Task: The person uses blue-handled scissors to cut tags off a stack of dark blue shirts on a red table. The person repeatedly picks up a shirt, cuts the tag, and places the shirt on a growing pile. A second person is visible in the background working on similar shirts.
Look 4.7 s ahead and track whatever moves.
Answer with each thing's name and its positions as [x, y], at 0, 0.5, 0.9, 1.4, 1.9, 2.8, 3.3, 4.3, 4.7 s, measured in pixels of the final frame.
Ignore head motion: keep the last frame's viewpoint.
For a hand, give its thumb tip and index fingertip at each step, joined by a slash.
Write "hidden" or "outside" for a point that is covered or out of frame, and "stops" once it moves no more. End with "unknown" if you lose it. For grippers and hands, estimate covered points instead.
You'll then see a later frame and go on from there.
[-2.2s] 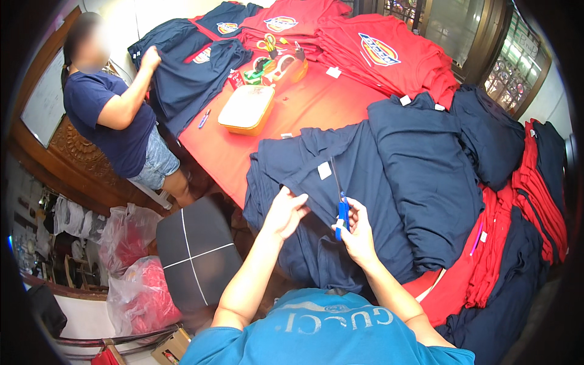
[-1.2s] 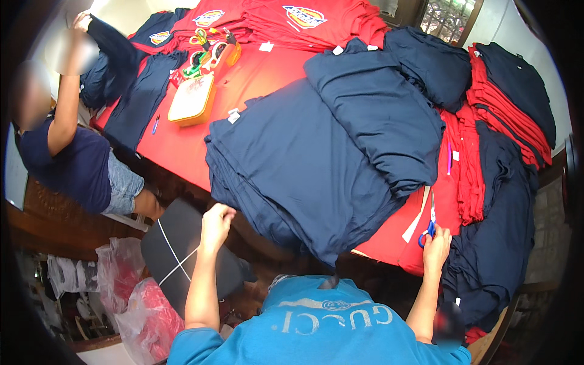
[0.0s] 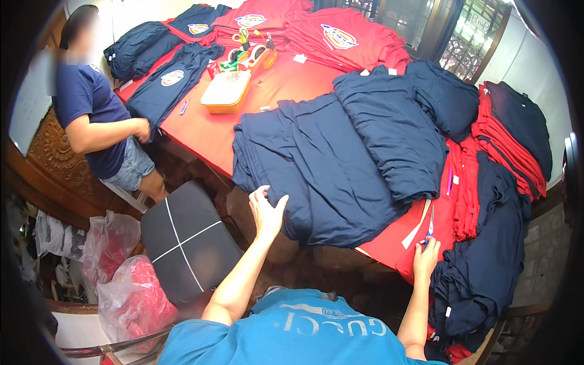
blue-handled scissors: [429, 234] [431, 239] [371, 263] [317, 262] [311, 266] [309, 268] [304, 267] [297, 251] [301, 244]
dark blue shirt: [315, 173] [316, 178] [321, 185] [312, 198] [292, 192] [297, 193] [292, 190] [290, 176] [298, 172]
left hand: [284, 200]/[269, 188] [266, 204]/[265, 203] [296, 265]/[295, 256] [282, 221]/[289, 217] [291, 232]/[297, 221] [297, 250]/[303, 233] [295, 252]/[301, 237] [288, 233]/[292, 221] [286, 223]/[289, 210]
right hand: [419, 244]/[429, 238] [429, 246]/[435, 240] [373, 267]/[372, 253] [320, 283]/[327, 257] [316, 286]/[327, 263] [317, 287]/[322, 265] [311, 287]/[317, 266] [302, 273]/[309, 251] [307, 269]/[312, 246]

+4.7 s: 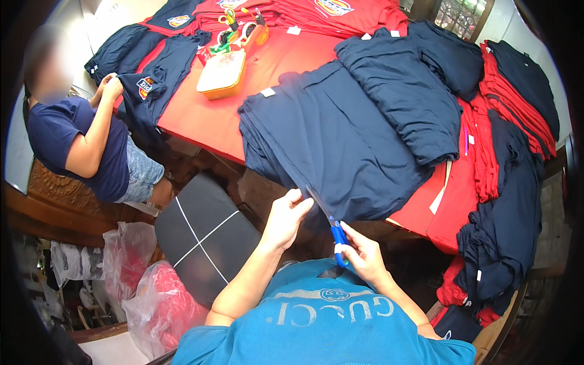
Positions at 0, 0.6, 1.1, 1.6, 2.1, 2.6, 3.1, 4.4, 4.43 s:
blue-handled scissors: [333, 224] [338, 210] [343, 198] [335, 192] [328, 184] [323, 176] [322, 170] [321, 155] [320, 156]
dark blue shirt: [330, 146] [335, 142] [340, 140] [338, 139] [337, 136] [336, 135] [338, 133] [335, 136] [335, 138]
left hand: [313, 204]/[314, 190] [321, 194]/[321, 176] [326, 186]/[322, 168] [317, 177]/[315, 161] [307, 167]/[307, 152] [302, 158]/[301, 144] [303, 153]/[301, 139] [296, 157]/[289, 139] [292, 161]/[286, 145]
right hand: [340, 249]/[342, 224] [350, 232]/[347, 207] [355, 220]/[351, 196] [347, 215]/[344, 192] [339, 210]/[337, 187] [334, 202]/[333, 179] [335, 192]/[331, 172] [334, 177]/[325, 162] [335, 177]/[327, 162]

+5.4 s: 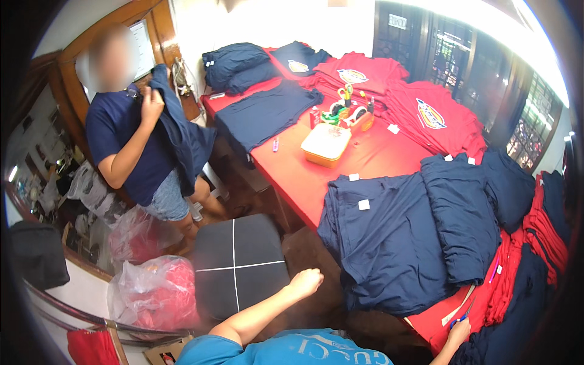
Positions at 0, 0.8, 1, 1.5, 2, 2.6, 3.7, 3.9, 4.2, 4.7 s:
dark blue shirt: [388, 242] [388, 242] [388, 242] [388, 242] [388, 242] [388, 242] [385, 237] [379, 239] [386, 240] [445, 220]
left hand: [320, 288]/[321, 282] outside outside outside [367, 312]/[356, 300] [337, 295]/[326, 280] [356, 305]/[350, 306] [345, 316]/[342, 311] [338, 313]/[339, 312] [368, 326]/[372, 318]
right hand: [461, 323]/[465, 321] [440, 357]/[428, 345] outside [414, 364]/[397, 353] [366, 326]/[367, 321] [360, 331]/[359, 328] [357, 280]/[358, 271] [327, 285]/[328, 276] [375, 227]/[382, 213] [500, 238]/[504, 232]

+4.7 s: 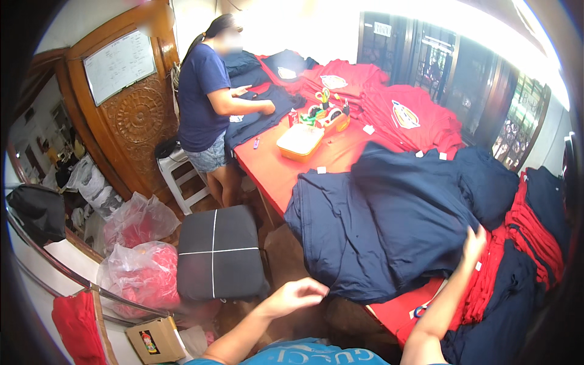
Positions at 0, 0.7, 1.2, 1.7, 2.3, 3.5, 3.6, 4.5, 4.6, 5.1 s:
blue-handled scissors: [423, 308] [423, 308] [423, 308] [423, 308] [423, 308] [433, 314] [416, 298] [342, 288] [348, 309] [335, 319]
dark blue shirt: [415, 214] [426, 220] stops
dark blue shirt: [333, 235] [333, 235] [333, 235] [333, 235] [333, 235] [333, 235] [314, 200] [334, 226] [330, 229] [318, 249]
left hand: [315, 301]/[320, 295] outside unknown
right hand: [469, 229]/[474, 223] outside unknown

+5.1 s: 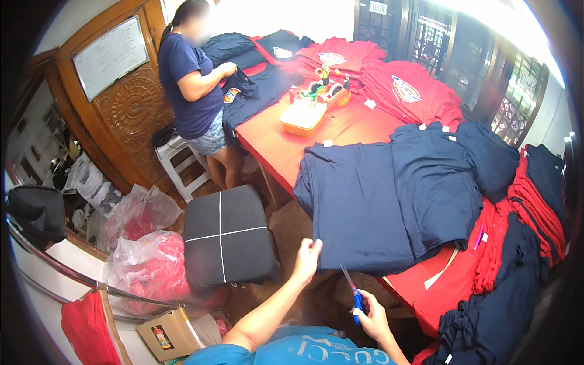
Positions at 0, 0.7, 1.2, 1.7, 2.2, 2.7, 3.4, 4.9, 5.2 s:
blue-handled scissors: [355, 293] [373, 293] [383, 277] [367, 266] [396, 273] [378, 269] [359, 241] [363, 219] [364, 213]
dark blue shirt: [356, 206] [362, 206] [369, 204] [355, 206] [365, 198] [364, 212] [364, 204] [365, 197] [366, 194]
left hand: [319, 244]/[318, 246] [337, 227]/[348, 225] [353, 251]/[361, 241] [348, 238]/[355, 242] [339, 147]/[337, 138] [322, 185]/[331, 188] [336, 219]/[338, 216] [348, 212]/[347, 197] [350, 206]/[351, 195]
right hand: [355, 312]/[359, 294] [360, 311]/[370, 290] [361, 298]/[379, 277] [349, 289]/[365, 267] [370, 302]/[392, 277] [361, 297]/[373, 275] [351, 267]/[362, 248] [358, 247]/[362, 233] [358, 241]/[364, 223]

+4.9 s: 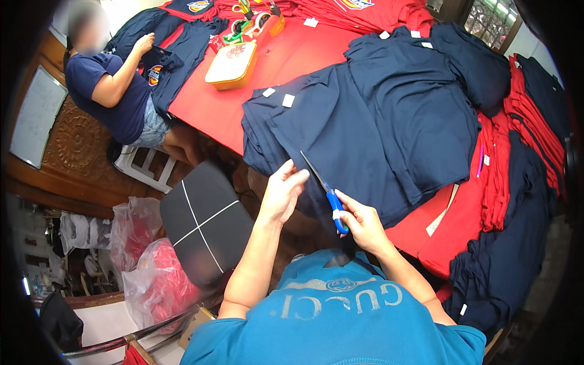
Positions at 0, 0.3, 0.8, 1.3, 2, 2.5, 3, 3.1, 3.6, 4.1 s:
blue-handled scissors: [328, 192] [325, 186] [324, 176] [320, 170] [319, 168] [320, 164] [333, 140] [342, 149] [460, 234] [447, 245]
left hand: [309, 177]/[305, 154] [309, 169]/[308, 151] [305, 162]/[304, 144] [299, 156]/[300, 140] [295, 146]/[293, 131] [292, 140]/[289, 125] [296, 148]/[285, 120] [253, 126]/[238, 106] [333, 173]/[331, 160] [317, 235]/[316, 230]
right hand: [336, 215]/[337, 191] [333, 209]/[335, 182] [331, 202]/[332, 177] [329, 196]/[328, 170] [330, 192]/[328, 169] [331, 188]/[328, 167] [328, 169]/[336, 145] [341, 176]/[348, 152] [456, 243]/[462, 235] [397, 232]/[400, 225]

